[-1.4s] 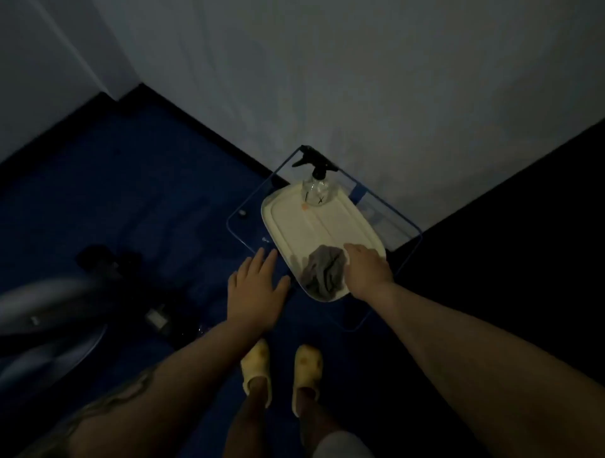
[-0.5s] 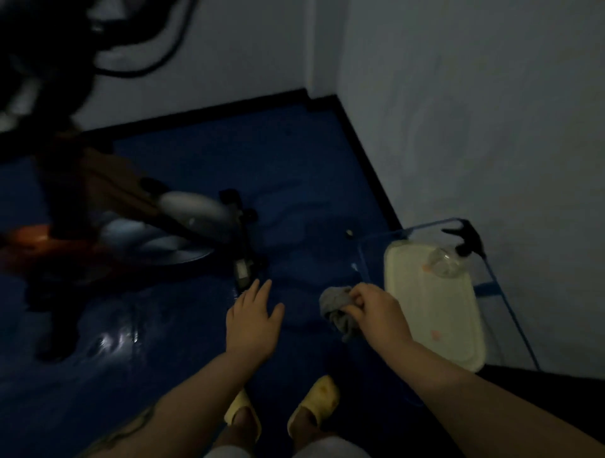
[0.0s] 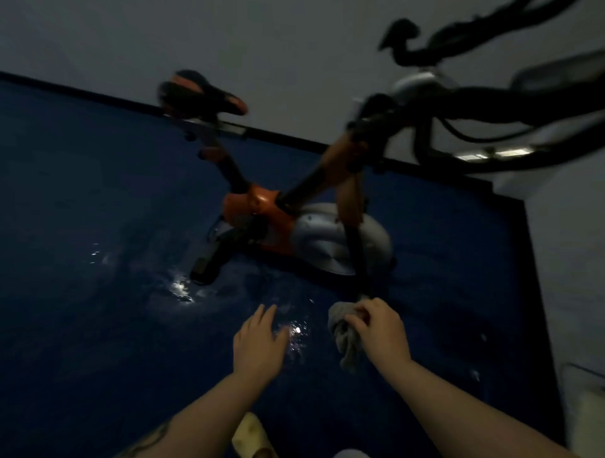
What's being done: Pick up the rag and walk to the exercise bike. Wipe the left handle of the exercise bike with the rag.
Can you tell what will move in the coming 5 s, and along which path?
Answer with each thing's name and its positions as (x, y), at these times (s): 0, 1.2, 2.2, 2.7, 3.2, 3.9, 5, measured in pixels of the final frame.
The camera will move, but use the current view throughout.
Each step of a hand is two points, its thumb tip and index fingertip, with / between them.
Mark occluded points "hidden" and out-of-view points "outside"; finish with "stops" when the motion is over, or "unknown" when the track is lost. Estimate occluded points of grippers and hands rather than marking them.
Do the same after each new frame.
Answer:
grey rag: (344, 329) (134, 173) (147, 87) (199, 49) (246, 47) (320, 65) outside
left hand: (286, 326)/(272, 302) (96, 164)/(95, 161) (126, 74)/(132, 73) (191, 42)/(199, 42) (252, 38)/(263, 42) (332, 56)/(344, 62) (430, 20)/(436, 20)
right hand: (349, 314)/(351, 314) (130, 156)/(135, 158) (153, 77)/(152, 79) (207, 43)/(205, 45) (252, 47)/(250, 48) (325, 65)/(324, 69) outside/(417, 0)

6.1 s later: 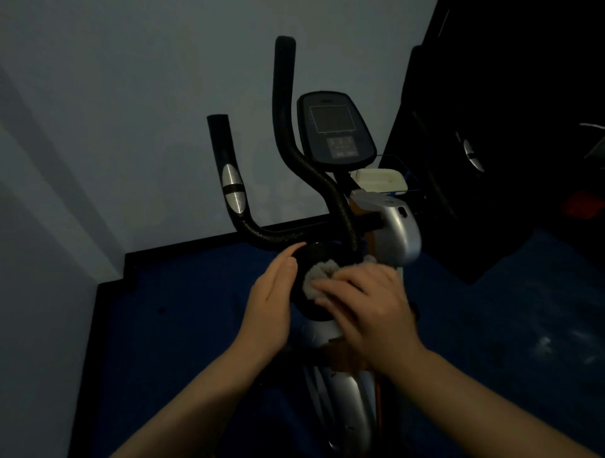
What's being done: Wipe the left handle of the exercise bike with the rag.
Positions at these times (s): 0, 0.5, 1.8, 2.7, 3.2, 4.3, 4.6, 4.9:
grey rag: (320, 280) (321, 312) (319, 279) (333, 273) (328, 286) (308, 249) (299, 231) (341, 260)
left hand: (290, 259)/(308, 243) (271, 260)/(302, 252) (293, 245)/(312, 249) (292, 246)/(307, 253) (294, 244)/(307, 253) (267, 246)/(294, 248) (270, 245)/(296, 246) (273, 243)/(302, 249)
right hand: (322, 288)/(320, 276) (312, 264)/(306, 253) (310, 226)/(306, 219) (347, 256)/(343, 248) (334, 248)/(334, 237) (299, 270)/(297, 272) (295, 239)/(292, 239) (336, 225)/(334, 227)

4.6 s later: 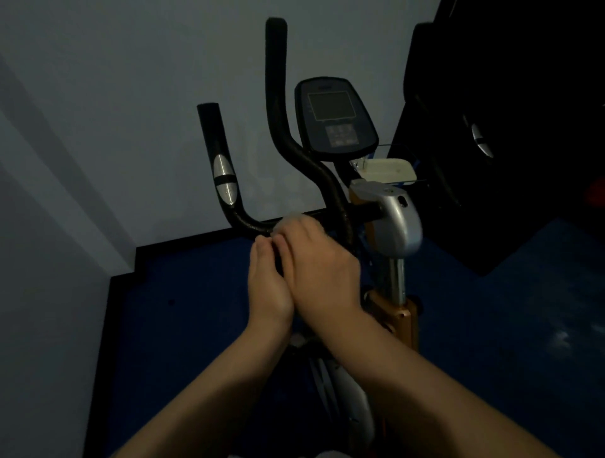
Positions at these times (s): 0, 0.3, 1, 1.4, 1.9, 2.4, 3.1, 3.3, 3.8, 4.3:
grey rag: (288, 222) (330, 251) (332, 252) (344, 270) (328, 204) (332, 203) (343, 208) (361, 240) (345, 225) (318, 189)
left hand: (260, 236)/(289, 238) (263, 235)/(294, 240) (269, 238)/(293, 241) (297, 237)/(301, 233) (309, 215)/(310, 205) (306, 216)/(312, 209) (305, 215)/(312, 204) (306, 215)/(312, 204) (304, 214)/(312, 202) (234, 129)/(246, 114)
right hand: (283, 230)/(282, 230) (325, 215)/(323, 217) (331, 247)/(340, 261) (358, 255)/(356, 279) (330, 193)/(335, 181) (350, 175)/(333, 165) (341, 206)/(336, 182) (352, 249)/(346, 227) (350, 231)/(344, 209) (327, 178)/(316, 157)

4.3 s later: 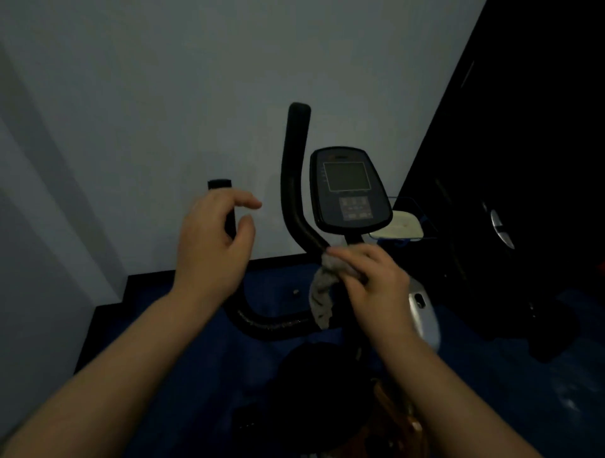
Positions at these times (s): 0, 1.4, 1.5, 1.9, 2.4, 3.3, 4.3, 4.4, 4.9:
grey rag: (328, 281) (283, 191) (287, 192) (302, 150) (318, 140) (276, 141) (297, 236) (332, 269) (345, 312)
left hand: (244, 218)/(259, 204) (240, 194)/(249, 178) (240, 194)/(249, 177) (242, 193)/(250, 177) (241, 194)/(250, 180) (240, 195)/(249, 183) (249, 197)/(256, 180) (260, 212)/(265, 191) (324, 314)/(322, 276)
right hand: (339, 269)/(329, 246) (293, 183)/(290, 165) (292, 190)/(294, 175) (310, 149)/(311, 134) (322, 132)/(324, 112) (282, 133)/(278, 117) (310, 238)/(289, 224) (340, 271)/(316, 262) (366, 320)/(341, 299)

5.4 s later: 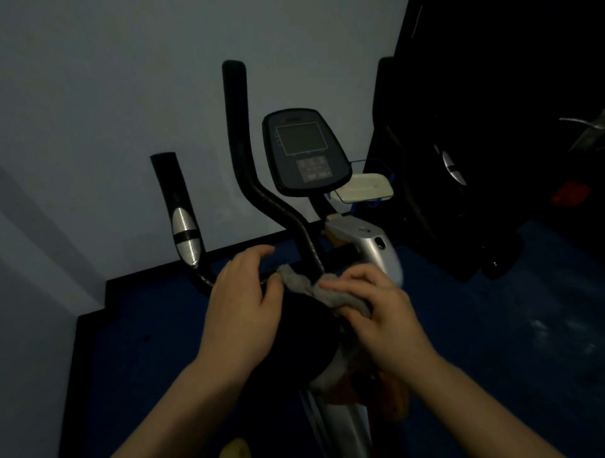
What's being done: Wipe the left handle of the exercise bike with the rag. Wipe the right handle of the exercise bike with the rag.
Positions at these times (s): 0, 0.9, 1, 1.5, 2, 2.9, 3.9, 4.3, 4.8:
grey rag: (326, 294) (370, 246) (363, 235) (336, 244) (333, 243) (266, 276) (179, 256) (172, 214) (188, 223)
left hand: (280, 269)/(277, 238) (279, 271)/(276, 240) (280, 271)/(277, 239) (280, 269)/(277, 238) (278, 270)/(275, 240) (210, 267)/(223, 251) (164, 176)/(181, 149) (151, 168)/(175, 144) (155, 169)/(176, 146)
right hand: (337, 305)/(318, 282) (377, 229)/(385, 205) (358, 227)/(366, 210) (343, 240)/(338, 221) (335, 243)/(330, 229) (273, 282)/(258, 258) (198, 233)/(205, 243) (177, 206)/(199, 211) (178, 217)/(195, 213)

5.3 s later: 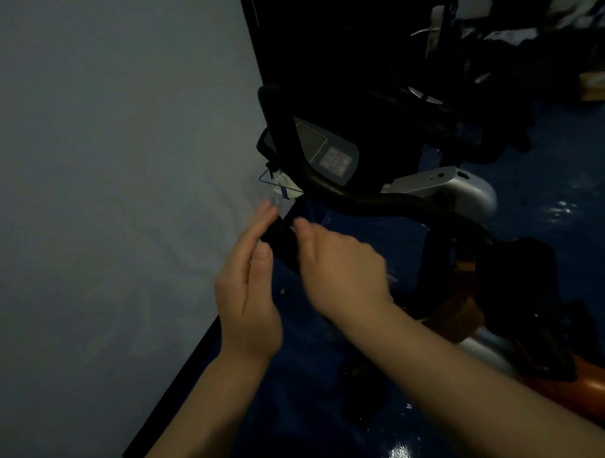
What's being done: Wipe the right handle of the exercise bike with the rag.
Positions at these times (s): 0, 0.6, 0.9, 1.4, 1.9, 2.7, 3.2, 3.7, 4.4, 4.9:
grey rag: (390, 280) (378, 295) (378, 287) (407, 289) (412, 279) (413, 266) (367, 292) (293, 255) (267, 223) (331, 288)
left hand: (262, 241)/(270, 207) (315, 224)/(324, 211) (355, 255)/(345, 262) (354, 252)/(339, 273) (353, 250)/(339, 276) (352, 248)/(338, 277) (308, 244)/(311, 218) (257, 244)/(265, 207) (245, 239)/(253, 200) (265, 238)/(274, 199)
right hand: (308, 231)/(302, 209) (391, 275)/(387, 272) (403, 269)/(409, 245) (423, 265)/(465, 247) (421, 266)/(453, 265) (423, 241)/(451, 218) (352, 302)/(360, 261) (276, 258)/(296, 223) (263, 232)/(253, 191) (327, 224)/(334, 238)

